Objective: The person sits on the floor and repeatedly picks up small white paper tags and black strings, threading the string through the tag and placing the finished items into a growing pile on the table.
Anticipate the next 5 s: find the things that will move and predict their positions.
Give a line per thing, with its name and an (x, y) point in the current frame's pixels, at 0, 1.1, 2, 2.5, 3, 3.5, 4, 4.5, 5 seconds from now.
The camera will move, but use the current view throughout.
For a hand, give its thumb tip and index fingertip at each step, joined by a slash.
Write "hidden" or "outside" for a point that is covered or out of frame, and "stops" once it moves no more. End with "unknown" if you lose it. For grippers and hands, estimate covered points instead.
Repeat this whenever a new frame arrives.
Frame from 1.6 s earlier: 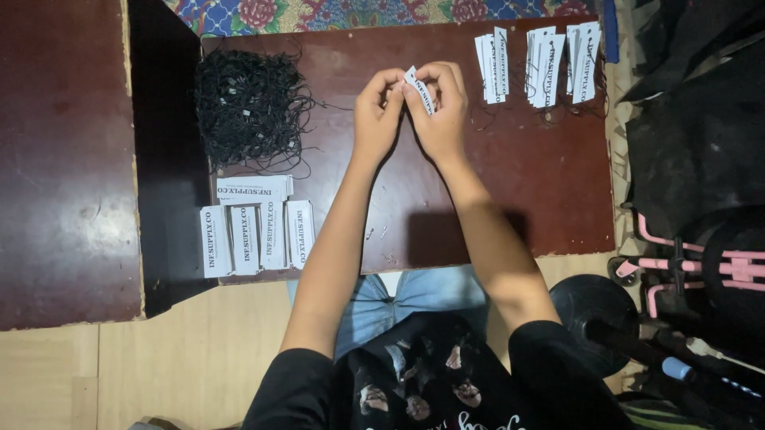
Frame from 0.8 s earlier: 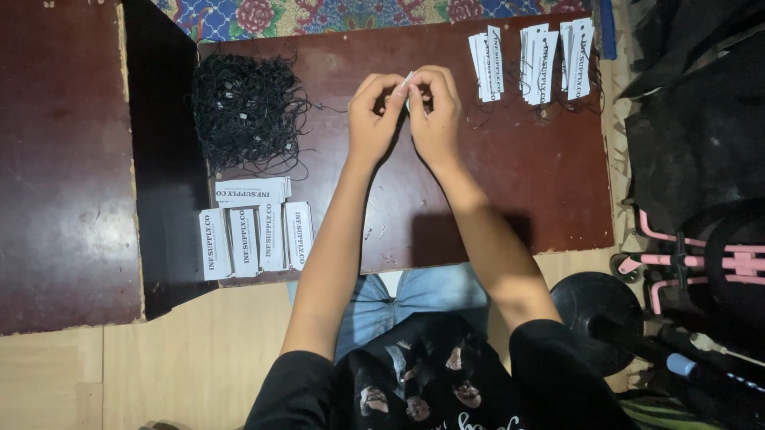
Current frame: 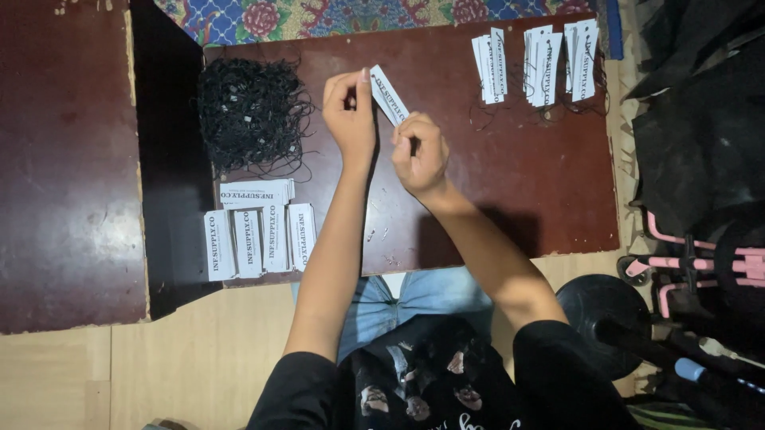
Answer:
white paper tag: (388, 97) (411, 74) (491, 60) (490, 60) (489, 68) stops
thin black string: hidden hidden hidden hidden hidden hidden (350, 101) (394, 103) (352, 100)
left hand: (365, 75)/(371, 78) (359, 74)/(368, 69) (370, 75)/(379, 81) (369, 74)/(379, 81) (371, 78)/(381, 85) (387, 95)/(352, 67) (416, 98)/(421, 75) (364, 86)/(374, 67) (397, 111)/(419, 75)
right hand: (404, 136)/(405, 138) (414, 92)/(422, 77) (477, 70)/(498, 71) (483, 67)/(500, 60) (464, 61)/(477, 56) (423, 83)/(425, 77) (429, 82)/(428, 77) (433, 95)/(429, 101) (422, 98)/(425, 105)

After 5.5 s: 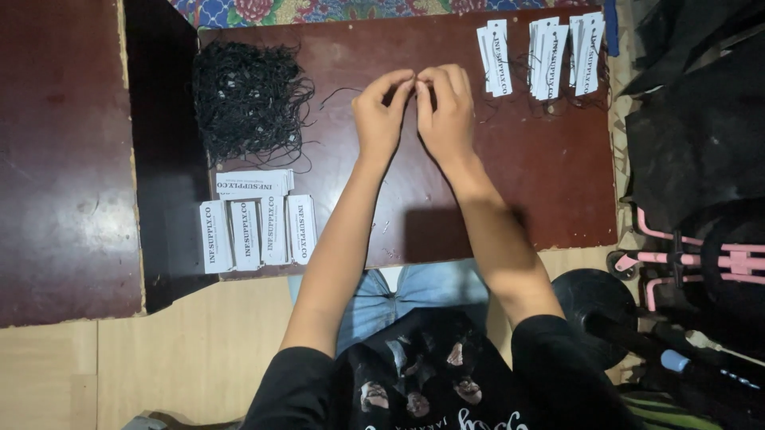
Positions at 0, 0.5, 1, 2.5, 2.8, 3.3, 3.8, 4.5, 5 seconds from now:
white paper tag: (301, 228) (301, 228) (306, 234) (416, 86) (412, 94) (396, 85) (397, 83) (409, 68) (533, 39)
thin black string: (348, 90) (337, 95) (337, 103) (336, 98) (336, 97) (396, 87) (379, 66) (394, 58) hidden
left hand: (409, 84)/(412, 75) (390, 77)/(394, 71) (391, 69)/(391, 69) (399, 74)/(395, 43) (398, 76)/(402, 51) (368, 63)/(362, 42) (367, 61)/(351, 47) (385, 63)/(372, 50) (370, 61)/(370, 51)
right hand: (425, 83)/(422, 83) (296, 220)/(297, 198) (308, 209)/(291, 188) (416, 83)/(407, 68) (414, 76)/(410, 74) (418, 91)/(415, 101) (393, 93)/(402, 80) (411, 79)/(413, 66) (519, 44)/(528, 37)

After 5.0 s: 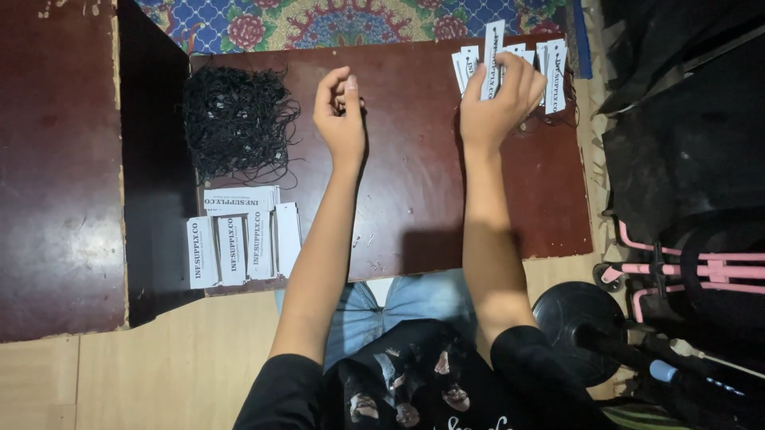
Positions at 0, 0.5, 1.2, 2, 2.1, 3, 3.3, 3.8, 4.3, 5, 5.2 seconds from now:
white paper tag: (493, 61) (471, 76) stops
thin black string: hidden hidden hidden hidden hidden (344, 91) (372, 96) (381, 102) (390, 95) (332, 103) (331, 103)
left hand: (350, 82)/(349, 73) (366, 93)/(352, 75) (376, 95)/(328, 72) (403, 119)/(356, 79) (404, 122)/(353, 86) (375, 99)/(378, 71) (339, 91)/(346, 73) (367, 90)/(372, 80) (388, 97)/(393, 91) (381, 99)/(385, 96) (381, 99)/(385, 97)
right hand: (487, 66)/(494, 60) (463, 81)/(477, 74) (449, 76)/(459, 67) (421, 86)/(425, 80) (420, 85)/(423, 80) (410, 97)/(404, 87) (395, 107)/(391, 101) (396, 101)/(391, 107) (398, 94)/(394, 102) (271, 223)/(282, 204) (285, 230)/(279, 208)

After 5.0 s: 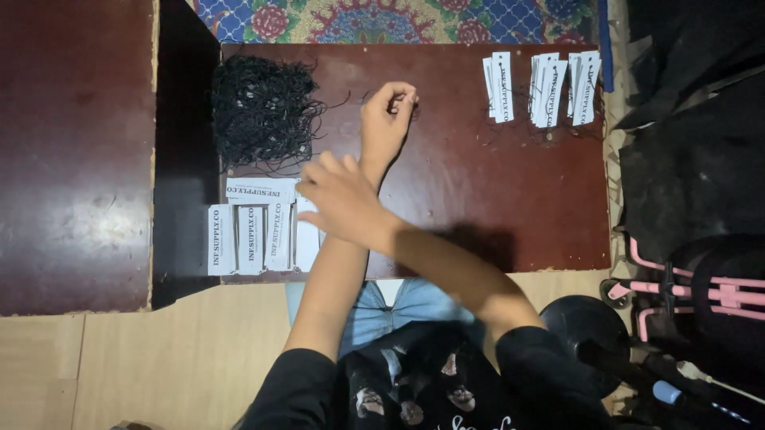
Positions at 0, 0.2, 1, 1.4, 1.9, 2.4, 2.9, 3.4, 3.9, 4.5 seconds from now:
white paper tag: (307, 241) (304, 242) (443, 107) (423, 105) (423, 103) (417, 115) (422, 125) (415, 124) (404, 103) (409, 100)
thin black string: (362, 98) (361, 98) (354, 98) (353, 97) (365, 97) hidden hidden hidden (389, 88) (395, 84)
left hand: (411, 97)/(415, 95) (411, 97)/(415, 95) (407, 94)/(414, 87) (409, 100)/(408, 71) (412, 100)/(417, 73) (411, 97)/(413, 72) (419, 97)/(420, 72) (404, 93)/(398, 61) (380, 90)/(359, 62) (384, 82)/(359, 59)
right hand: (294, 213)/(306, 196) (305, 222)/(302, 199) (444, 90)/(460, 81) (413, 100)/(421, 92) (415, 99)/(418, 88) (418, 96)/(416, 91) (423, 97)/(424, 94) (423, 99)/(424, 100) (428, 98)/(427, 109) (399, 116)/(412, 96)

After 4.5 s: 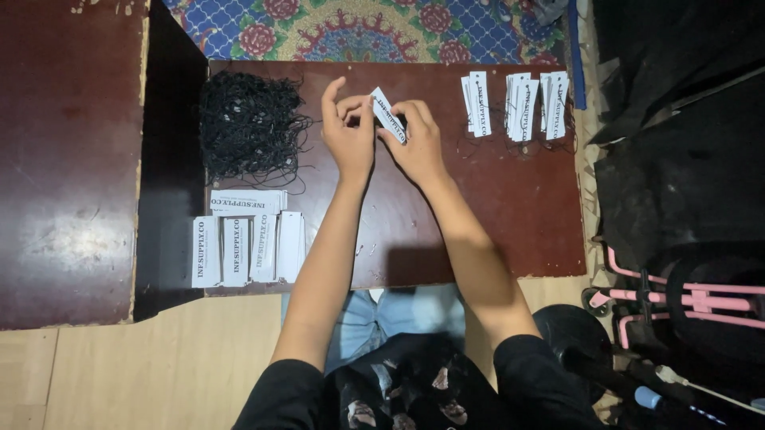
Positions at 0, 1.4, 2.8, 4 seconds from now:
white paper tag: (390, 116) (478, 95) (479, 104) (479, 104)
left hand: (366, 100)/(341, 77) (371, 108)/(353, 86) (390, 124)/(394, 105) (388, 108)/(389, 126)
right hand: (380, 132)/(393, 112) (469, 99)/(484, 94) (409, 123)/(407, 116) (288, 251)/(294, 219)

